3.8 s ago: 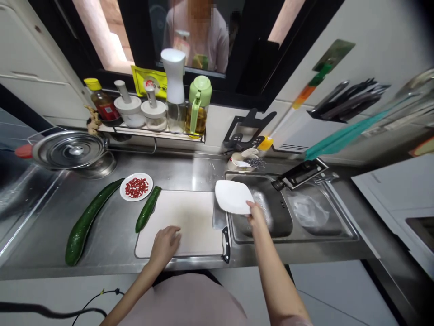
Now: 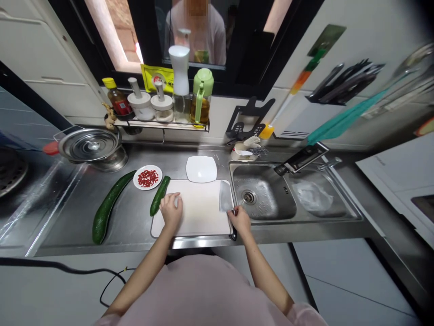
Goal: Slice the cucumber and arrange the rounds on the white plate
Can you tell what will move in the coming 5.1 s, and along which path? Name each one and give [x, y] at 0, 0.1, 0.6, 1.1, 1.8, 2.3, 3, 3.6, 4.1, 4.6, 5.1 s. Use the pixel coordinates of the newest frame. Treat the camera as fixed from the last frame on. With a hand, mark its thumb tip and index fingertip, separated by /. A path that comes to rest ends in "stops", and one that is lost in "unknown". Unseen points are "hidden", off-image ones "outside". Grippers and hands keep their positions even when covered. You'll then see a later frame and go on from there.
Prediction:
black-handled cleaver: [227, 202] [227, 202] [227, 204] [228, 207] [227, 206] [216, 203] [210, 202] [193, 206] stops
short cut cucumber: [159, 196] [159, 196] [161, 193] [165, 197] [178, 213] [177, 214] [175, 217] stops
left hand: [178, 198]/[179, 194] [176, 196]/[175, 190] [164, 197]/[159, 188] [167, 201]/[164, 191] [176, 221]/[180, 208] [179, 218]/[181, 204] [182, 217]/[188, 207] stops
right hand: [230, 211]/[234, 210] [229, 212]/[233, 210] [228, 217]/[232, 212] [230, 217]/[233, 213] [227, 213]/[229, 212] [221, 214]/[220, 213] [217, 212]/[217, 211] [201, 217]/[201, 216] stops

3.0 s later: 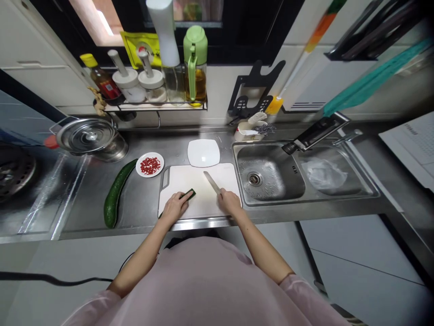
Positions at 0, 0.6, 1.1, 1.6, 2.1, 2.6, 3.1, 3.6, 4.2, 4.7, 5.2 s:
black-handled cleaver: [214, 186] [197, 190] [195, 190] [195, 192] [193, 190] [193, 191] [193, 191] [193, 191] [199, 189] [200, 191] [203, 194]
left hand: [186, 202]/[192, 192] [186, 202]/[192, 191] [186, 202]/[192, 191] [186, 202]/[193, 191] [185, 202]/[192, 191] [185, 202]/[192, 191] [185, 202]/[192, 191] [185, 202]/[192, 191] [187, 201]/[188, 188] [179, 185]/[178, 180] [193, 184]/[193, 183]
right hand: [221, 195]/[222, 194] [205, 201]/[206, 200] [204, 202]/[204, 201] [205, 202]/[204, 201] [204, 201]/[203, 200] [204, 202]/[203, 201] [204, 201]/[202, 200] [203, 201]/[201, 200] [210, 196]/[208, 195] [213, 196]/[211, 190] [214, 195]/[210, 189]

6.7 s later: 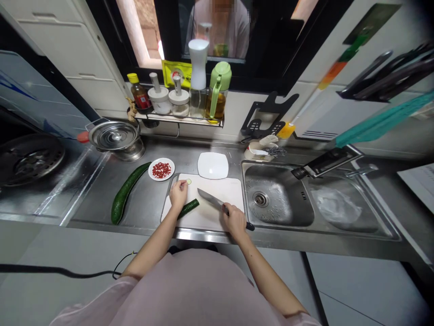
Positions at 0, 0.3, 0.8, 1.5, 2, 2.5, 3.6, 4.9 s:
black-handled cleaver: [213, 201] [208, 196] [199, 199] [199, 200] [200, 203] [200, 203] [199, 202] [209, 201]
left hand: [185, 183]/[186, 182] [195, 207]/[197, 203] [192, 208]/[198, 201] [192, 208]/[198, 202] [193, 207]/[198, 201] [193, 207]/[198, 201] [193, 206]/[198, 201] [202, 194]/[201, 191]
right hand: [226, 211]/[224, 206] [215, 208]/[215, 210] [208, 211]/[207, 210] [208, 212]/[207, 211] [209, 214]/[208, 214] [209, 214]/[207, 213] [207, 212]/[205, 212] [220, 205]/[215, 196]

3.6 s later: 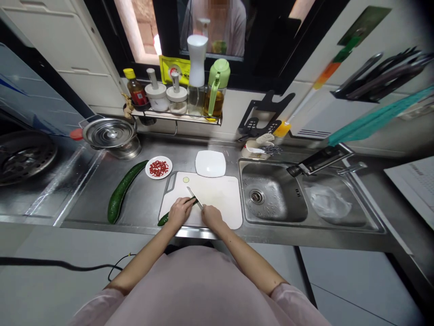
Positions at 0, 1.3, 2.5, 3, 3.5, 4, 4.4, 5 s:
black-handled cleaver: [197, 200] [207, 199] [213, 201] [213, 199] [213, 198] [204, 195] [199, 198] [198, 199]
thin cucumber round: hidden [200, 194] [190, 180] stops
left hand: [191, 204]/[196, 199] [200, 192]/[199, 189] [186, 180]/[186, 176] [186, 179]/[185, 178] [181, 175]/[180, 175] [189, 203]/[192, 200] [191, 204]/[195, 200] [191, 204]/[195, 200]
right hand: [205, 210]/[203, 210] [218, 202]/[213, 194] [229, 209]/[226, 200] [228, 207]/[225, 198] [226, 207]/[223, 199] [213, 207]/[213, 208] [207, 208]/[207, 207] [207, 210]/[207, 211]

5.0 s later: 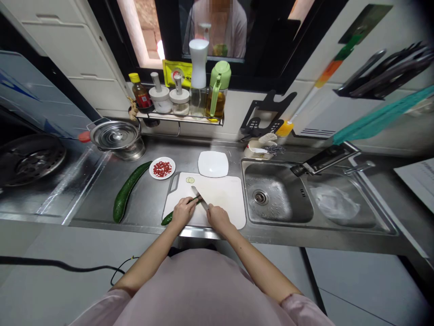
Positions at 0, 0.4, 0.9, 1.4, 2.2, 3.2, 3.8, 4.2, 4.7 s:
black-handled cleaver: [201, 199] [201, 200] [202, 202] [201, 201] [200, 200] [206, 195] [208, 199] [210, 200] [214, 200]
thin cucumber round: hidden hidden hidden hidden hidden [203, 191] [201, 193] [200, 186] [195, 180]
left hand: [195, 204]/[198, 200] [195, 204]/[199, 200] [195, 204]/[199, 200] [195, 204]/[199, 200] [195, 204]/[199, 200] [183, 190]/[185, 188] [201, 194]/[199, 192] [199, 188]/[200, 187] [192, 179]/[193, 177]
right hand: [210, 210]/[210, 210] [211, 211]/[210, 212] [211, 212]/[210, 213] [211, 211]/[209, 212] [209, 211]/[207, 211] [217, 201]/[216, 199] [219, 201]/[215, 193] [224, 203]/[219, 195] [229, 205]/[226, 198]

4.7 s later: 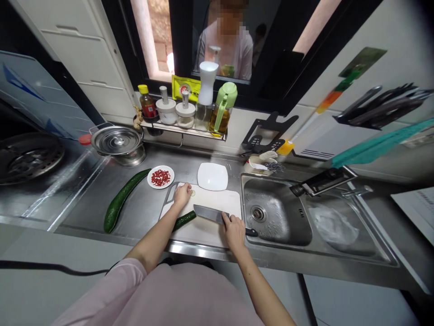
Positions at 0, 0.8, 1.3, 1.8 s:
black-handled cleaver: [210, 215] [212, 211] [202, 208] [198, 212]
short cut cucumber: [181, 221] [181, 221] [175, 226] [173, 227]
left hand: [190, 191]/[191, 189] [183, 186]/[184, 186] [192, 218]/[193, 213] [191, 219]/[194, 214]
right hand: [226, 222]/[223, 214] [225, 221]/[222, 214] [208, 219]/[209, 221] [204, 223]/[205, 223]

